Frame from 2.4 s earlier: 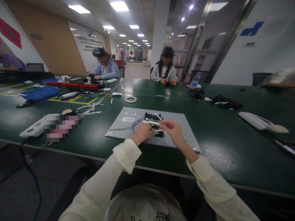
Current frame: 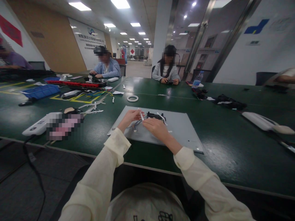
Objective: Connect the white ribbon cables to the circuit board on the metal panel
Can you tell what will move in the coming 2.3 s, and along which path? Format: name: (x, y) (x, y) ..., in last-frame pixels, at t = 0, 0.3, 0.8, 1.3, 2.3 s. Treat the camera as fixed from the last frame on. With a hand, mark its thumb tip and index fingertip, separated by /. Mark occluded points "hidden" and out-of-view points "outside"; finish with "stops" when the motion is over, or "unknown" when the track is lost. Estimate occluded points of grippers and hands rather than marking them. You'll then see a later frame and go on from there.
right hand: (145, 126)/(142, 126) (145, 126)/(142, 124) (144, 126)/(142, 128) (144, 127)/(143, 129) (135, 145)/(132, 135)

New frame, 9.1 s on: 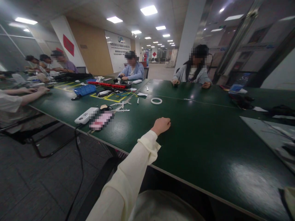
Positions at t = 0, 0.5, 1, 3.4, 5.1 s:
circuit board in black frame: hidden hidden (224, 118) (182, 129) (183, 128)
white ribbon strip: hidden hidden hidden (229, 114) (170, 124)
left hand: (170, 123)/(168, 125) (170, 123)/(168, 125) (168, 118)/(167, 119) (178, 131)/(181, 126) (179, 132)/(182, 126)

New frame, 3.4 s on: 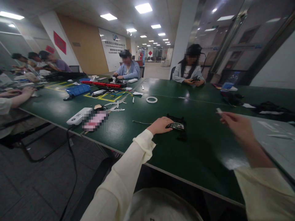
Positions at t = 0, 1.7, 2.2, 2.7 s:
white ribbon strip: (219, 111) (165, 123) (165, 123) (162, 120)

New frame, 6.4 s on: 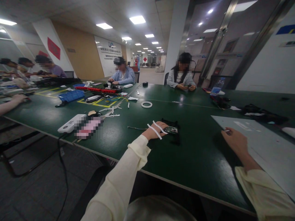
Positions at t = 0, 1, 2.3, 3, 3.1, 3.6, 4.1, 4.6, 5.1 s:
gray metal panel: hidden (231, 142) (184, 140) stops
circuit board in black frame: (171, 130) (169, 131) (162, 117) (176, 133) (177, 133) (174, 132) stops
white ribbon strip: (159, 127) (159, 126) (149, 117) (165, 128) (164, 127) (153, 126) (153, 124) (158, 125) (160, 126)
white ribbon strip: (154, 131) (154, 130) (147, 123) (160, 133) (160, 133) (151, 129) (150, 127) (153, 129) (155, 131)
white ribbon strip: hidden (202, 133) (164, 144) (163, 150) (165, 149) (199, 126) (194, 122) stops
left hand: (167, 133)/(170, 128) (168, 135)/(167, 126) (161, 122)/(157, 117) (176, 138)/(175, 129) (175, 136)/(174, 127) (165, 137)/(160, 123) (164, 135)/(160, 122) (167, 134)/(167, 125) (168, 135)/(169, 126)

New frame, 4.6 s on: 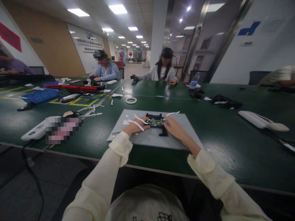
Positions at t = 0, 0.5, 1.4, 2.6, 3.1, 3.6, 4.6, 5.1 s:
white ribbon strip: (141, 119) (142, 121) (141, 123) (140, 121) (141, 115) (143, 115) (142, 114) (147, 115)
white ribbon strip: (136, 124) (138, 126) (137, 126) (137, 126) (138, 122) (142, 119) (139, 120) (144, 121)
white ribbon strip: (172, 114) (171, 115) (169, 115) (168, 115) (166, 122) (160, 121) (158, 118) (162, 117)
left hand: (149, 127)/(149, 119) (150, 128)/(151, 120) (151, 132)/(150, 119) (150, 128)/(150, 119) (151, 115)/(152, 110) (160, 120)/(155, 125) (150, 115)/(149, 116) (152, 115)/(154, 112)
right hand: (164, 123)/(163, 117) (165, 125)/(162, 123) (162, 132)/(161, 123) (163, 127)/(161, 122) (167, 122)/(163, 115) (165, 123)/(161, 118) (164, 121)/(163, 122) (164, 117)/(163, 119)

